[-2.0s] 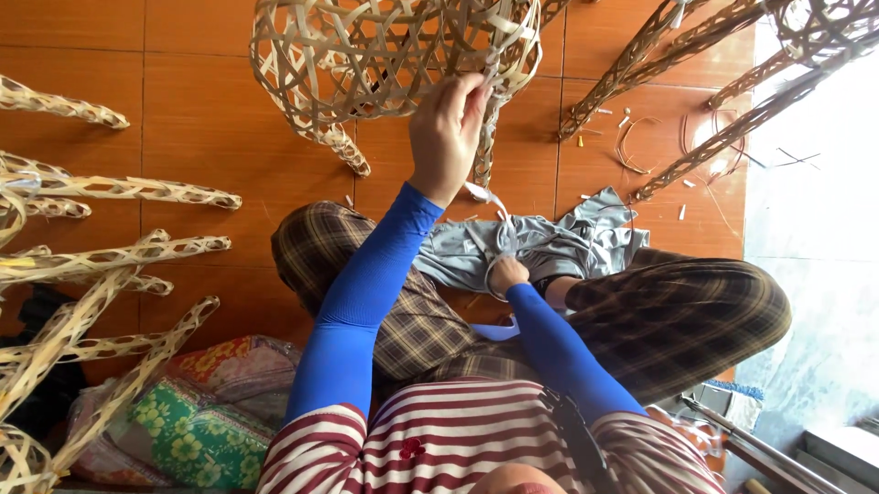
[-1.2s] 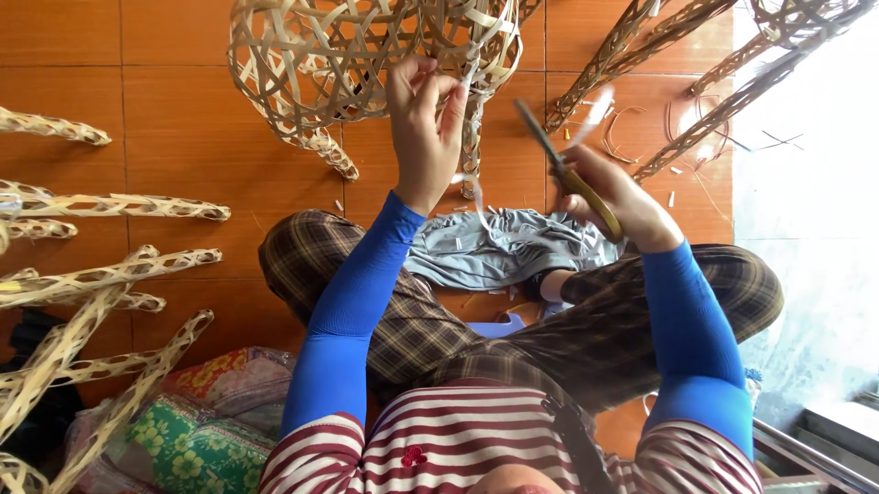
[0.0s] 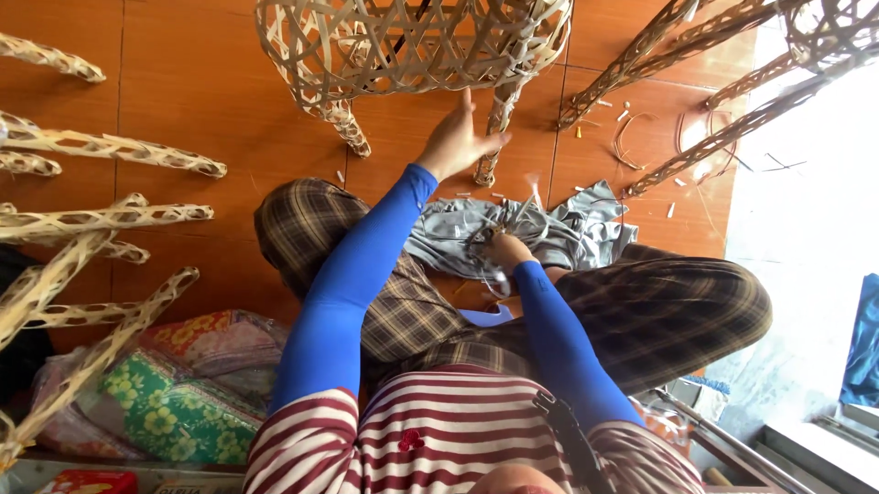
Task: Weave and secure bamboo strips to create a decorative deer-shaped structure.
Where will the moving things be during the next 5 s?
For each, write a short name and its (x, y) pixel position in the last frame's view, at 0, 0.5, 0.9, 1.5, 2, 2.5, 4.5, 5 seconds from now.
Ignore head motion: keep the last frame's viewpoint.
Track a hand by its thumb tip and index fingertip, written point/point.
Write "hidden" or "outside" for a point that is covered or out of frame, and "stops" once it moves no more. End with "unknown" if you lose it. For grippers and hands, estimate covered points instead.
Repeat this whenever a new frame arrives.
woven bamboo deer frame: (412, 48) (500, 64) (484, 66) (463, 45) (473, 12) (474, 22) outside outside
left hand: (505, 143)/(467, 84) (477, 120)/(474, 59) (443, 112)/(432, 77) (411, 93)/(384, 47) (406, 86)/(383, 51) (402, 96)/(385, 72) (284, 84)/(264, 72) unknown
right hand: (485, 246)/(489, 242) (501, 184)/(530, 153) (485, 195)/(505, 163) (477, 212)/(484, 191) (475, 213)/(481, 204) (559, 62)/(603, 4) (487, 195)/(493, 185) (484, 201)/(493, 195)

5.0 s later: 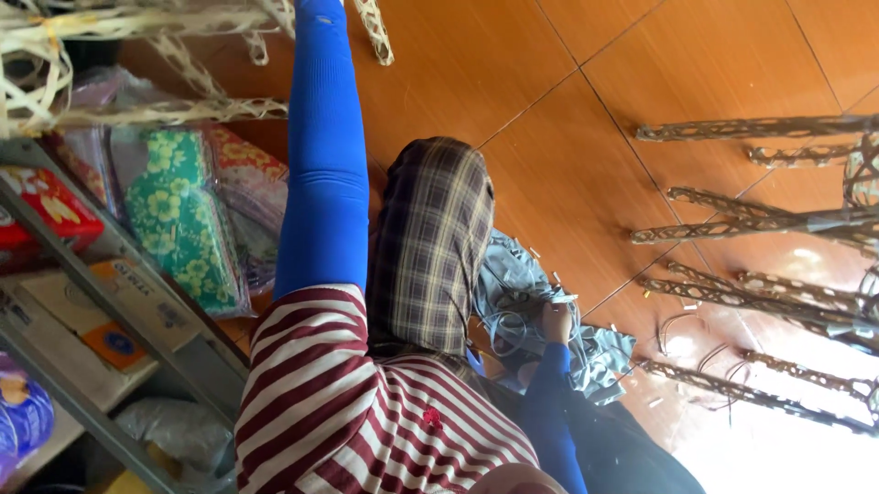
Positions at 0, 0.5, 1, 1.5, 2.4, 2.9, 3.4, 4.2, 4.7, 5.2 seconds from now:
woven bamboo deer frame: hidden hidden (698, 208) (685, 223) (688, 263) (569, 154) (592, 160) (609, 129) (637, 140) (648, 176)
white ribbon strip: hidden hidden hidden hidden hidden hidden (610, 242) hidden hidden (786, 384)
right hand: (550, 285)/(560, 287) (548, 296)/(553, 302) (581, 287)/(584, 292) (561, 290)/(557, 300) (654, 256)/(663, 258) (584, 294)/(594, 292) (610, 254)/(612, 256) (550, 317)/(561, 313) (540, 325)/(538, 331) (793, 296)/(770, 288)

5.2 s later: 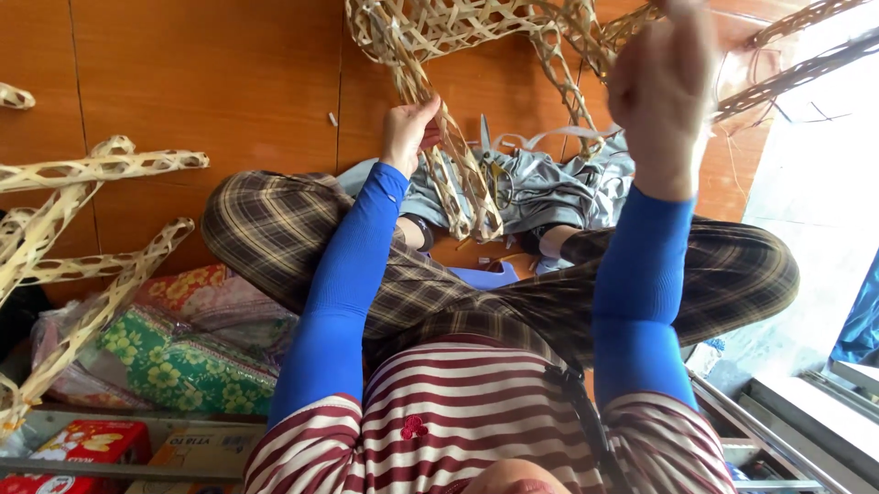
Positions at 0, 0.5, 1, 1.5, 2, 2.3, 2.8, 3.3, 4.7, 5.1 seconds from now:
white ribbon strip: (707, 130) (459, 82) (445, 94) (450, 94) (446, 104) (443, 104) hidden hidden (449, 113) (448, 134)
left hand: (435, 98)/(440, 112) (445, 87)/(450, 84) (442, 96)/(444, 102) (428, 118)/(424, 123) (434, 125)/(423, 126) (430, 117)/(427, 121) (437, 99)/(433, 98) (432, 98)/(428, 99) (440, 106)/(441, 87) (436, 125)/(432, 128)
right hand: (650, 40)/(624, 52) (470, 107)/(464, 103) (445, 99)/(445, 92) (470, 76)/(471, 78) (465, 84)/(462, 89) (448, 95)/(452, 96) (439, 96)/(445, 98) (440, 96)/(438, 89) (444, 104)/(438, 100) (452, 108)/(455, 107)

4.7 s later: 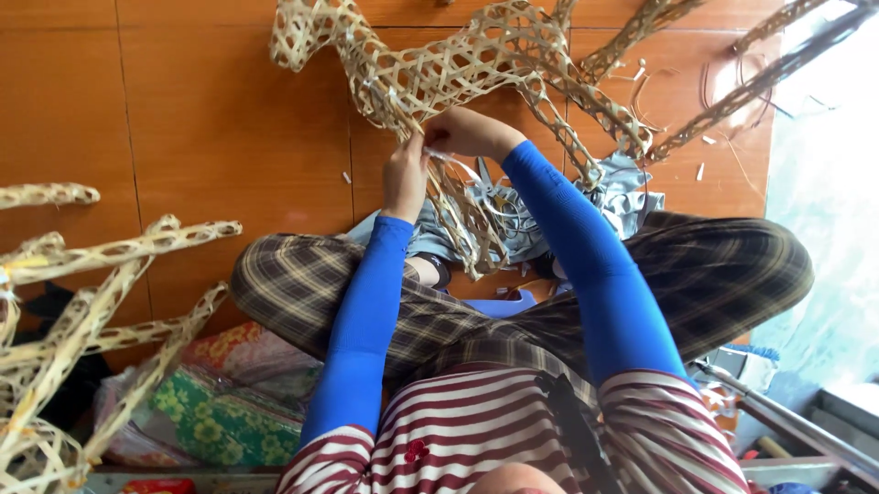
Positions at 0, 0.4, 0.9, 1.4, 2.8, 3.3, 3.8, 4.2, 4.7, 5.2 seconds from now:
woven bamboo deer frame: (442, 75) (446, 81) (447, 81) (445, 74) (447, 76) (446, 78) (425, 95) (427, 96) (434, 93) (436, 95)
white ribbon strip: (434, 154) (435, 172) (435, 145) (441, 148) (430, 155) (417, 119) (469, 138) (456, 136) (459, 133) (450, 139)
left hand: (425, 148)/(424, 132) (423, 165)/(419, 168) (414, 137)/(425, 150) (427, 152)/(426, 148) (420, 154)/(412, 149) (422, 159)/(422, 164) (422, 158)/(416, 170) (410, 135)/(406, 147) (419, 146)/(411, 149) (418, 140)/(410, 145)
right hand: (427, 146)/(422, 143) (437, 149)/(440, 147) (435, 131)/(430, 138) (434, 152)/(437, 153) (422, 147)/(422, 155) (429, 128)/(421, 97) (529, 157)/(544, 134) (487, 223)/(496, 216) (487, 212)/(503, 188) (473, 227)/(486, 198)

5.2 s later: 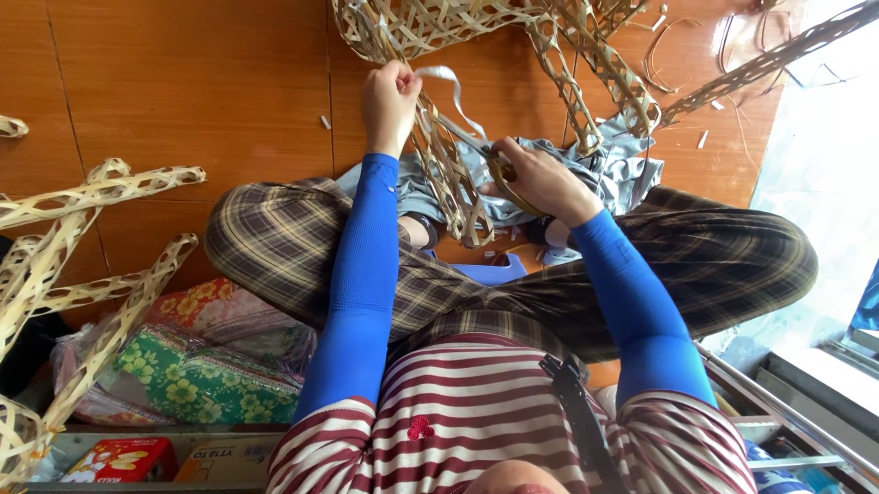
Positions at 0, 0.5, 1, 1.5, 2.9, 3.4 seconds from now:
woven bamboo deer frame: (442, 25) (441, 3) outside outside outside outside
scissors with brass-colored handles: (488, 158) (465, 140) (478, 171) (487, 193) stops
white ribbon strip: (452, 80) (480, 90) (484, 109) (488, 124) stops
left hand: (418, 80)/(409, 86) (451, 84)/(440, 91) (400, 67)/(359, 57) (408, 78)/(396, 66) (385, 71)/(374, 60) (391, 69)/(373, 45)
right hand: (479, 190)/(495, 156) (444, 156)/(464, 136) (506, 181)/(509, 167) (584, 80)/(607, 62) (528, 50)/(535, 36) (532, 101)/(571, 75)

